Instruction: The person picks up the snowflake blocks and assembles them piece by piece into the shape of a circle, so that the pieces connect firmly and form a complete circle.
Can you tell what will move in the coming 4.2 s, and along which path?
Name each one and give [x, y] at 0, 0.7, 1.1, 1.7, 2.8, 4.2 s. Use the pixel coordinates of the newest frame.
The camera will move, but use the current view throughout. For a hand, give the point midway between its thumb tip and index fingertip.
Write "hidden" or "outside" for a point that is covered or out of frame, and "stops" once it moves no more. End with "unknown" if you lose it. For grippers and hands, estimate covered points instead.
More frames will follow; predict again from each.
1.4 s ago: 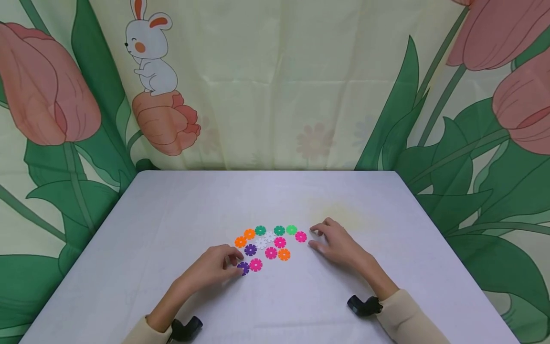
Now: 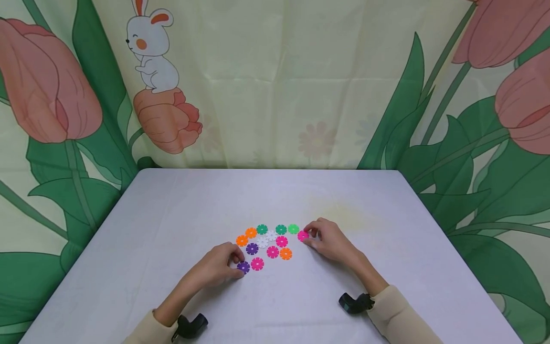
purple snowflake block: [243, 268] [244, 267] [244, 264] [254, 245] [269, 238] [273, 242]
pink snowflake block: [303, 236] [304, 235] [306, 236] [307, 238] [289, 243] [282, 245]
left hand: [245, 271] [246, 271] [248, 271] [256, 254] [269, 245] [274, 248]
right hand: [307, 238] [308, 238] [311, 239] [312, 244] [296, 249] [289, 251]

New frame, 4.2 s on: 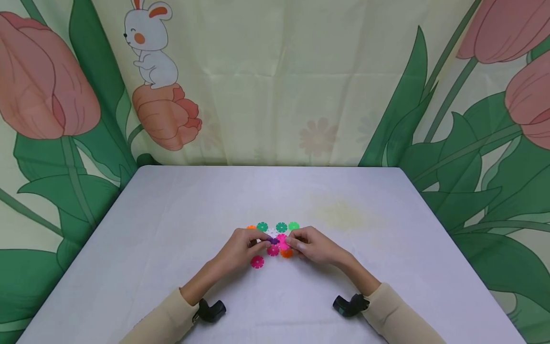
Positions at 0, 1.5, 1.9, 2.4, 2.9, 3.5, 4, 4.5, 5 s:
purple snowflake block: [273, 241] [273, 243] [274, 242] [272, 241] [270, 236] [270, 236] stops
pink snowflake block: [283, 244] [281, 245] [282, 244] [279, 245] [278, 243] [278, 243] [274, 240] stops

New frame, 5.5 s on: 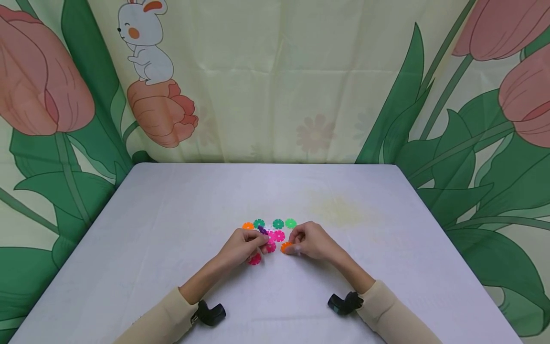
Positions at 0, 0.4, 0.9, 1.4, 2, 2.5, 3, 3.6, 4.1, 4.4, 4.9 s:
orange snowflake block: [286, 247] [287, 247] [287, 243] [283, 239] [281, 237] [279, 237] stops
right hand: [290, 250] [291, 252] [291, 249] [288, 245] [285, 243] stops

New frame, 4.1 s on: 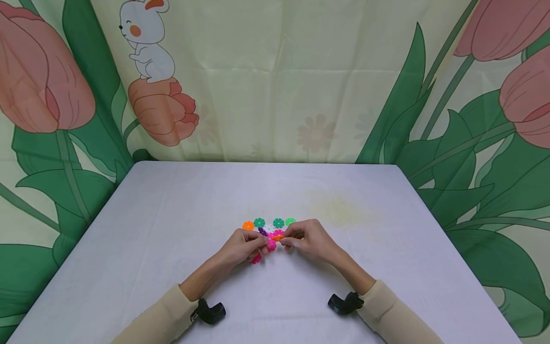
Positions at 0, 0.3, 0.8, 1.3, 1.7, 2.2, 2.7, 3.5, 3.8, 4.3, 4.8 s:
purple snowflake block: [263, 231] [263, 231] [263, 229] [262, 225] [262, 222] stops
light green snowflake block: [290, 222] [290, 222] [290, 222] [290, 222] [290, 222] [290, 222] [291, 221] [296, 226] [292, 228] [284, 236] [282, 239]
right hand: [283, 245] [283, 245] [283, 242] [281, 241] [279, 243] [291, 231] [293, 222] [300, 231] [297, 234] [290, 243] [287, 245]

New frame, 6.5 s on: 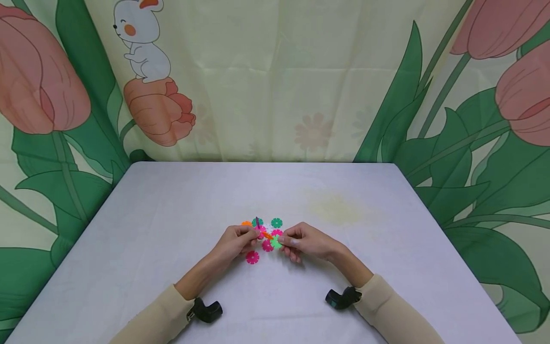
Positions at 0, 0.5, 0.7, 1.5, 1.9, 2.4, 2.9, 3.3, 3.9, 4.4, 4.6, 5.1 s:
purple snowflake block: [258, 222] [258, 222] [257, 222] [259, 214] [257, 213] stops
pink snowflake block: [261, 232] [261, 233] [261, 233] [260, 224] [257, 224] [255, 221] stops
orange snowflake block: [267, 236] [267, 236] [267, 236] [267, 229] [264, 229] [260, 227] stops
light green snowflake block: [276, 242] [276, 242] [276, 242] [273, 236] [270, 236] [267, 233] stops
left hand: [261, 240] [260, 240] [261, 240] [269, 243] [271, 246] [268, 242] stops
right hand: [283, 251] [283, 251] [284, 251] [280, 245] [276, 244] [279, 240] [283, 236] [280, 237] [279, 237] [283, 238] [287, 240] [290, 245]

